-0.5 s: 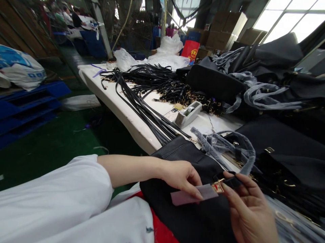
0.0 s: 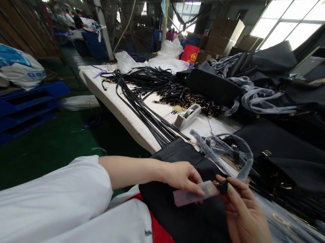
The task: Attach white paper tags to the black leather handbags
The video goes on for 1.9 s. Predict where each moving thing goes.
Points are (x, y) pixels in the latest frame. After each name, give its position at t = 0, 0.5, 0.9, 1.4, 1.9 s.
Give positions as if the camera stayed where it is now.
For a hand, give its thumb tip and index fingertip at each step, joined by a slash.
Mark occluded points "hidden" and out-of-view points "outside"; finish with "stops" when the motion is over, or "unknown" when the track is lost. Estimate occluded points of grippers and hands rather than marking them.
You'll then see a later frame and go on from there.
translucent white paper sleeve: (196, 194) (193, 194) (196, 194) (195, 192) (193, 187)
left hand: (208, 198)/(205, 199) (208, 199)/(206, 198) (211, 199)/(208, 197) (213, 191)/(212, 194) (208, 186)/(208, 190)
right hand: (230, 185)/(228, 179) (222, 186)/(225, 181) (219, 187)/(225, 181) (218, 190)/(227, 185) (221, 183)/(223, 181)

